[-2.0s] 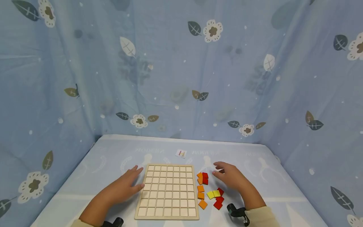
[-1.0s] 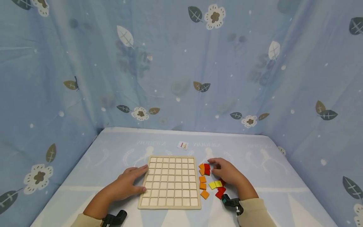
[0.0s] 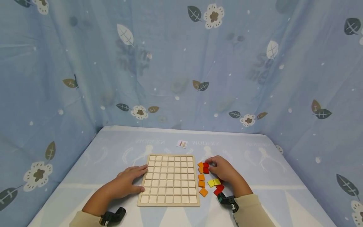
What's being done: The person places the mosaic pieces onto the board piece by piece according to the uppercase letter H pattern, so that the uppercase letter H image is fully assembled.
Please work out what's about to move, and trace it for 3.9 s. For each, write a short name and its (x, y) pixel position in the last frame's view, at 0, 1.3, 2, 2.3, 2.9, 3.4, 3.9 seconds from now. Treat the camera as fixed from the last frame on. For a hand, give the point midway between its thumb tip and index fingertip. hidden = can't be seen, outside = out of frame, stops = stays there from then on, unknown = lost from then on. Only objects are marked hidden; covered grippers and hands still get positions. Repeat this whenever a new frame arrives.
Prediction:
red square tile: (206, 165) (189, 159) (171, 160) (167, 161) (164, 163) stops
right hand: (205, 166) (187, 160) (169, 161) (164, 162) (163, 163) (164, 162) (180, 166)

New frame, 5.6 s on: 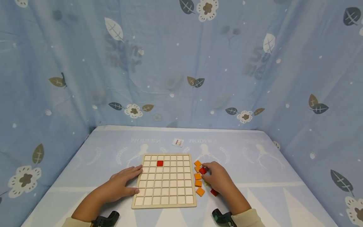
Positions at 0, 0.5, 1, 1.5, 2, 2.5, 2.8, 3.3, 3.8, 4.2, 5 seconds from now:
red square tile: (203, 171) (203, 171) (204, 170) (197, 168) (175, 166) (163, 167) (160, 168) stops
right hand: (199, 172) (200, 172) (200, 171) (193, 169) (172, 166) (160, 169) (157, 170) (158, 170) (157, 170) (157, 171) (174, 172)

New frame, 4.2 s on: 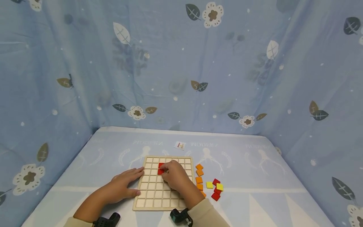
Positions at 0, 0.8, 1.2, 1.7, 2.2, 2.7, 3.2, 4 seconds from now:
right hand: (159, 173) (176, 175) (194, 179) (208, 179) (211, 180) (214, 183) (215, 184) (213, 176)

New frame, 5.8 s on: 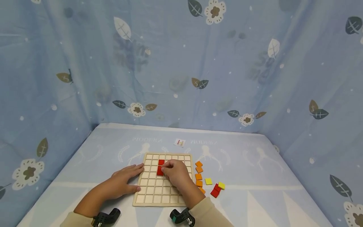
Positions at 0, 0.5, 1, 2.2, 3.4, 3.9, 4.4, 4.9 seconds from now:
right hand: (159, 170) (159, 172) (159, 172) (179, 175) (217, 190) (215, 188) (217, 190) (217, 186)

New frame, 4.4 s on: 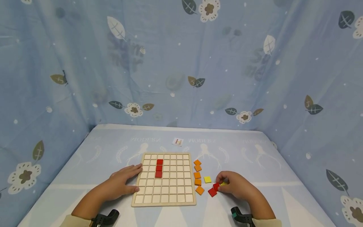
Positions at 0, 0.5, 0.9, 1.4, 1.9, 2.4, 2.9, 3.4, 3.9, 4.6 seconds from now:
red square tile: (216, 187) (217, 186) (213, 175) (195, 171) (175, 168) (164, 170) (159, 176) (158, 180) stops
right hand: (216, 188) (216, 184) (213, 175) (195, 170) (176, 168) (165, 171) (160, 175) (158, 178) stops

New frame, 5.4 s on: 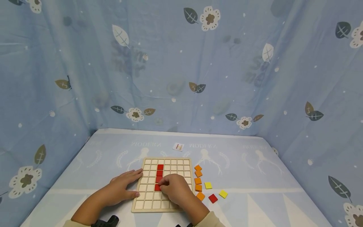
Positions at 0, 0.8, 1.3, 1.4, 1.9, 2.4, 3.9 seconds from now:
red square tile: (213, 199) (213, 199) (213, 199) (213, 199) (213, 199) (214, 198) (192, 179)
right hand: (157, 188) (187, 185) (207, 193) (209, 195) (210, 199) (213, 198) (191, 177)

